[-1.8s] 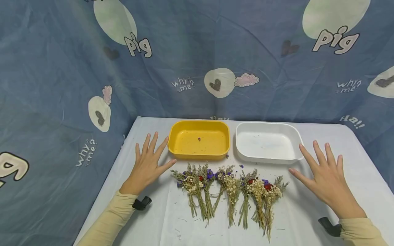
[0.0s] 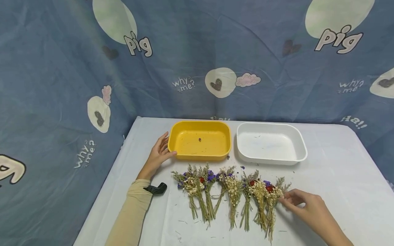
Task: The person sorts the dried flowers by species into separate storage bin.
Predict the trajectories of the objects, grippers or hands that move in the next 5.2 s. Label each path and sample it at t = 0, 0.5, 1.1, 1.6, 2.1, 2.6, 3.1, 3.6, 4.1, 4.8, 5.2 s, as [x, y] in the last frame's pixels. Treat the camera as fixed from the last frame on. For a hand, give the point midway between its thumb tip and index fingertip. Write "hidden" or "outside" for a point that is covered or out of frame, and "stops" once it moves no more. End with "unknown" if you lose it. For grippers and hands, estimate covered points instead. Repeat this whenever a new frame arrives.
cream dried flower bunch with red bloom: [272, 202] [272, 202] [272, 202] [272, 202] [279, 198] [279, 192] [269, 179] [257, 164] [241, 153] [215, 141] [202, 138]
right hand: [273, 198] [270, 207] [265, 209] [265, 208] [272, 206] [271, 196] [262, 184] [251, 169] [236, 158] [211, 147] [199, 142]

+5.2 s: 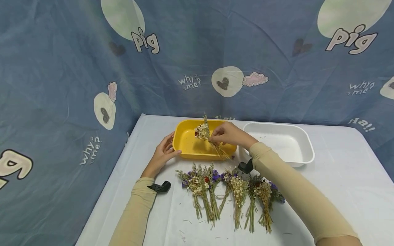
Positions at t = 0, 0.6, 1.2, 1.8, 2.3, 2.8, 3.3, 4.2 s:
cream dried flower bunch with red bloom: [208, 137] [198, 136] [197, 140] stops
right hand: [205, 141] [196, 139] [194, 141] [192, 142] [194, 134] [204, 134] [221, 143] [247, 172]

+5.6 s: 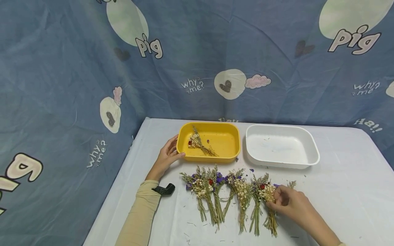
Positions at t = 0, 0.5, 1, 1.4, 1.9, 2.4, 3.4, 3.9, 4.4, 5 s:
fuller cream dried flower bunch with red bloom: [269, 201] [270, 201] [269, 202] [271, 201] [271, 199] [271, 193] [265, 177] [257, 169] [247, 156] [235, 142]
right hand: [264, 202] [264, 206] [263, 209] [265, 208] [265, 206] [266, 201] [261, 184] [252, 175] [243, 161] [232, 148]

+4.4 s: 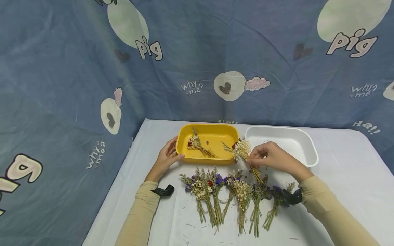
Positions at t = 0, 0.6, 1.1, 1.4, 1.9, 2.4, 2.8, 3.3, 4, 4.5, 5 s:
fuller cream dried flower bunch with red bloom: [246, 157] [234, 144] [220, 139] [214, 140] [204, 146] [202, 149] stops
right hand: [242, 163] [232, 150] [218, 144] [211, 145] [206, 149] [203, 151] [203, 153] [206, 145] [218, 150] [231, 172] [243, 182]

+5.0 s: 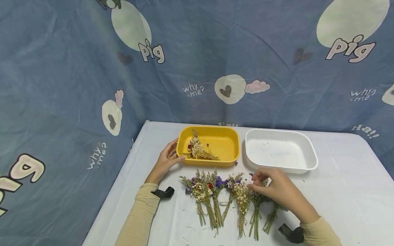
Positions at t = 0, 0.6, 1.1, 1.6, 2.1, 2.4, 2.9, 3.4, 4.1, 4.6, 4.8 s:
cream and green dried flower bunch: [243, 204] [243, 204] [242, 204] [245, 204] [245, 203] [246, 201] [249, 195] [248, 186] [245, 171] [238, 157] [236, 153]
right hand: [243, 184] [242, 208] [237, 215] [240, 213] [241, 212] [242, 210] [246, 202] [245, 191] [242, 175] [237, 163] [235, 159]

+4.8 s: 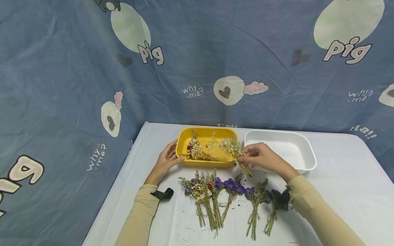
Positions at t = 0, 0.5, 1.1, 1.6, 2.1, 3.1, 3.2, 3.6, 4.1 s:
cream and green dried flower bunch: [235, 154] [229, 144] [215, 142] [205, 149] stops
right hand: [234, 160] [227, 149] [213, 146] [207, 152] [206, 154] [211, 149] [211, 150] [213, 159] [210, 182]

